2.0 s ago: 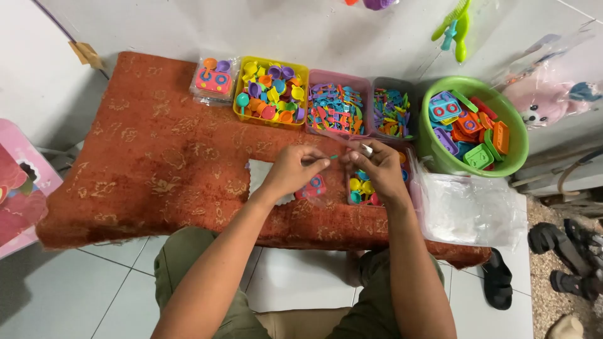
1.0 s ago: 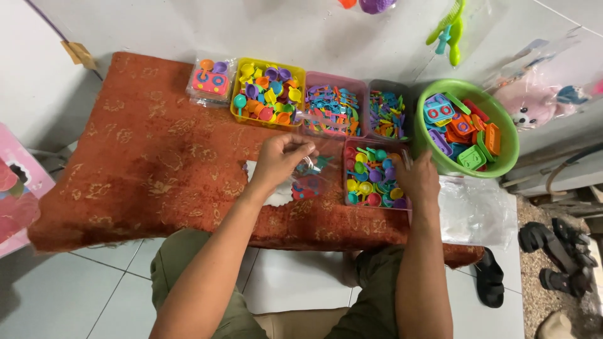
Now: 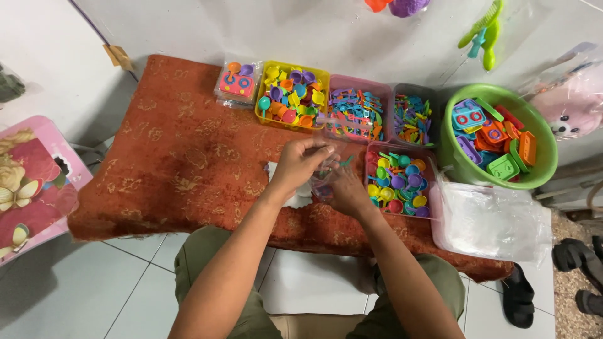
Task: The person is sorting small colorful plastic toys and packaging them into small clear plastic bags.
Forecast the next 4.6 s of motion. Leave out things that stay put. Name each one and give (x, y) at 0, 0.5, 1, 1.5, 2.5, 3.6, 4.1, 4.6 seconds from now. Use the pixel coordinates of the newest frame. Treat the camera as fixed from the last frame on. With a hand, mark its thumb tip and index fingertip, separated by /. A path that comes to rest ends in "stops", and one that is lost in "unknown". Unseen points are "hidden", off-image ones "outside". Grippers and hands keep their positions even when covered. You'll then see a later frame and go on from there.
clear plastic bag: (339, 151) (341, 168) (355, 188) (357, 187) (353, 190) (376, 112) (402, 105) (390, 116)
red toy stove with blue burners: (323, 190) (378, 148) (379, 155) (378, 165) (376, 172) (406, 74) (441, 73) (422, 86)
left hand: (337, 148)/(335, 145) (345, 166)/(345, 163) (356, 187)/(355, 186) (361, 190)/(360, 185) (359, 180)/(358, 177) unknown
right hand: (320, 204)/(322, 180) (385, 148)/(399, 130) (385, 152)/(397, 132) (381, 161)/(385, 142) (378, 160)/(374, 147) (418, 75)/(430, 58) (451, 71)/(465, 56) (431, 83)/(442, 74)

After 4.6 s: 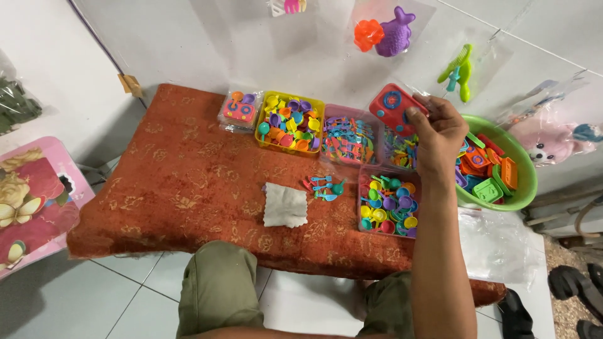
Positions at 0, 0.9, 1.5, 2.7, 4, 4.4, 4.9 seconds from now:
clear plastic bag: (375, 137) (349, 189) (344, 188) (340, 181) (364, 171) (380, 165) (384, 162)
red toy stove with blue burners: (398, 108) (353, 166) (349, 177) (349, 170) (365, 171) (386, 164) (395, 160)
right hand: (410, 108)/(419, 101) (356, 169)/(358, 155) (353, 170)/(356, 158) (355, 163)/(356, 162) (383, 154)/(381, 156) (411, 148)/(409, 152) (425, 147)/(420, 163)

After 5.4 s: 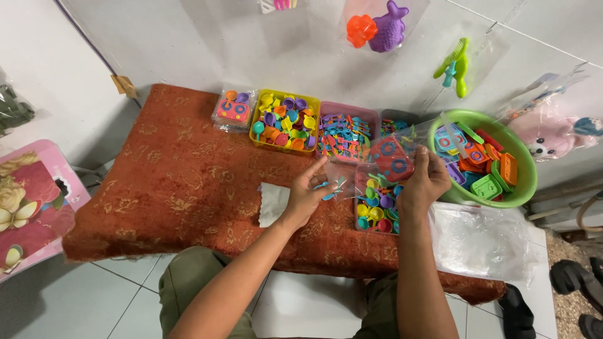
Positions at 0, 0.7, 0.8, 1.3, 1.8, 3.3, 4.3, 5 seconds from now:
clear plastic bag: (382, 162) (356, 161) (350, 163) (344, 166) (330, 149) (278, 126) (323, 164) (338, 187)
red toy stove with blue burners: (391, 158) (362, 167) (353, 168) (342, 179) (324, 186) (293, 179) (304, 211) (315, 223)
small green toy utensils: hidden hidden hidden hidden hidden (312, 192) (379, 142) (373, 153)
left hand: (337, 186)/(325, 156) (347, 186)/(321, 147) (348, 184)/(327, 148) (337, 170)/(334, 162) (318, 152)/(311, 144) (275, 136)/(289, 134) (324, 168)/(328, 169) (343, 195)/(350, 190)
right hand: (426, 146)/(419, 154) (372, 155)/(372, 158) (366, 158)/(366, 158) (353, 164)/(356, 159) (336, 180)/(339, 178) (317, 192)/(315, 187) (380, 149)/(390, 143) (373, 154)/(382, 147)

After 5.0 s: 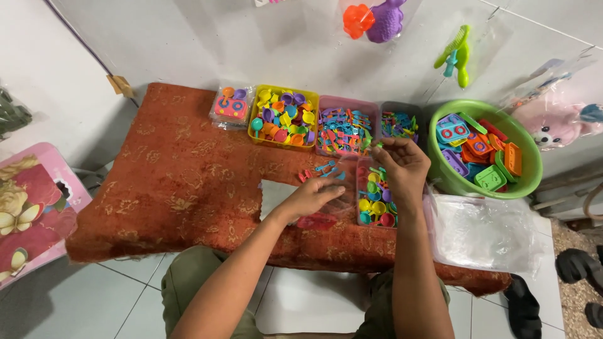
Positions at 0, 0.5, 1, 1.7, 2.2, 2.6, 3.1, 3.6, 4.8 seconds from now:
clear plastic bag: (339, 184) (337, 179) (336, 176) (334, 175) (343, 165) (345, 168) (347, 150) (344, 149) (337, 145)
red toy stove with blue burners: (317, 220) (323, 209) (323, 209) (328, 204) (331, 198) (333, 201) (335, 192) (338, 186) (328, 181)
small green toy utensils: (374, 148) (359, 151) (348, 162) (343, 158) (353, 159) (335, 189) (334, 173) (343, 173) (327, 183)
left hand: (344, 192)/(351, 187) (339, 181)/(344, 173) (340, 180)/(345, 170) (338, 169)/(342, 163) (332, 208)/(338, 188) (337, 199)/(343, 191) (335, 189)/(342, 175) (324, 185)/(333, 177) (328, 159)/(331, 142)
right hand: (374, 149)/(383, 142) (362, 153)/(369, 149) (359, 160)/(360, 162) (351, 153)/(346, 151) (360, 149)/(351, 146) (366, 150)/(358, 140) (339, 173)/(340, 162) (347, 167)/(348, 157) (339, 164)/(337, 157)

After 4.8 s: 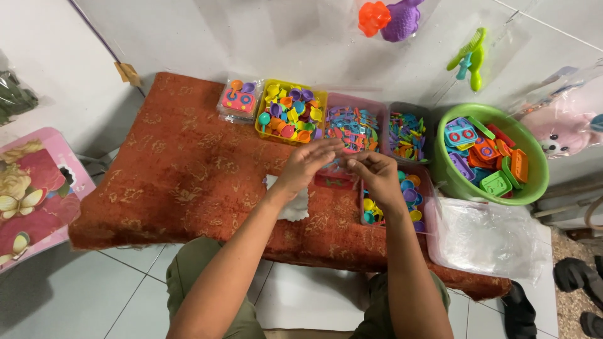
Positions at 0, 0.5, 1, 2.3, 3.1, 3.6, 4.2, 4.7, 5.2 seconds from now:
clear plastic bag: (347, 143) (310, 122) (310, 131) (350, 173) (351, 168) (358, 170) (374, 164) (355, 154) (345, 123)
red toy stove with blue burners: (336, 179) (298, 163) (298, 172) (331, 207) (333, 200) (343, 196) (343, 196) (343, 187) (346, 174)
small green toy utensils: (334, 181) (296, 166) (296, 175) hidden hidden hidden (344, 201) (341, 191) (341, 178)
small red toy utensils: hidden hidden (334, 153) (376, 147) (365, 158) (368, 160) (386, 165) (358, 169) (351, 155)
left hand: (337, 157)/(341, 139) (304, 130)/(308, 124) (304, 136)/(309, 132) (351, 186)/(354, 179) (346, 177)/(350, 171) (353, 190)/(353, 177) (348, 199)/(354, 187) (346, 185)/(350, 173) (352, 167)/(352, 156)
right hand: (348, 162)/(346, 155) (303, 180)/(305, 173) (342, 162)/(337, 150) (379, 153)/(385, 144) (380, 152)/(389, 127) (379, 152)/(374, 152) (400, 148)/(388, 140) (370, 163)/(370, 149) (346, 183)/(351, 141)

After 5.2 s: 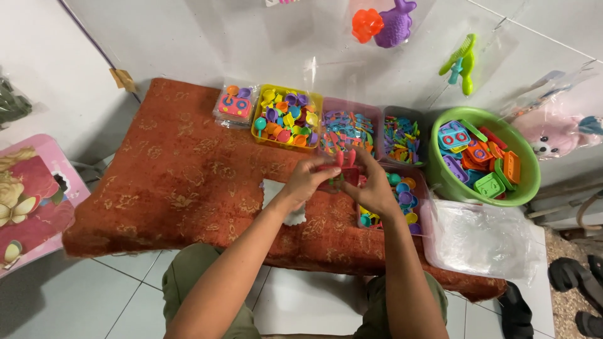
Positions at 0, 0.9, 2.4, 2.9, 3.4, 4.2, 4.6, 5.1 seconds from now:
clear plastic bag: (339, 127) (336, 120) (355, 138) (363, 132) (353, 129) (310, 122) (310, 123) (335, 130)
red toy stove with blue burners: (341, 177) (339, 163) (339, 178) (339, 178) (342, 178) (328, 160) (324, 160) (335, 171)
small green toy utensils: (336, 181) (333, 172) hidden hidden (340, 182) (328, 161) (323, 162) (332, 173)
small red toy utensils: (346, 158) (340, 153) (345, 175) (345, 169) (347, 164) (330, 150) (328, 150) (336, 159)
left hand: (347, 170)/(347, 159) (335, 154)/(339, 161) (346, 187)/(349, 173) (343, 176)/(350, 167) (341, 173)/(343, 167) (320, 153)/(321, 151) (316, 153)/(320, 147) (343, 160)/(333, 166)
right hand: (342, 186)/(346, 145) (353, 162)/(361, 139) (350, 162)/(349, 157) (356, 160)/(356, 158) (357, 158)/(354, 156) (349, 162)/(385, 128) (322, 179)/(342, 135) (350, 160)/(350, 148)

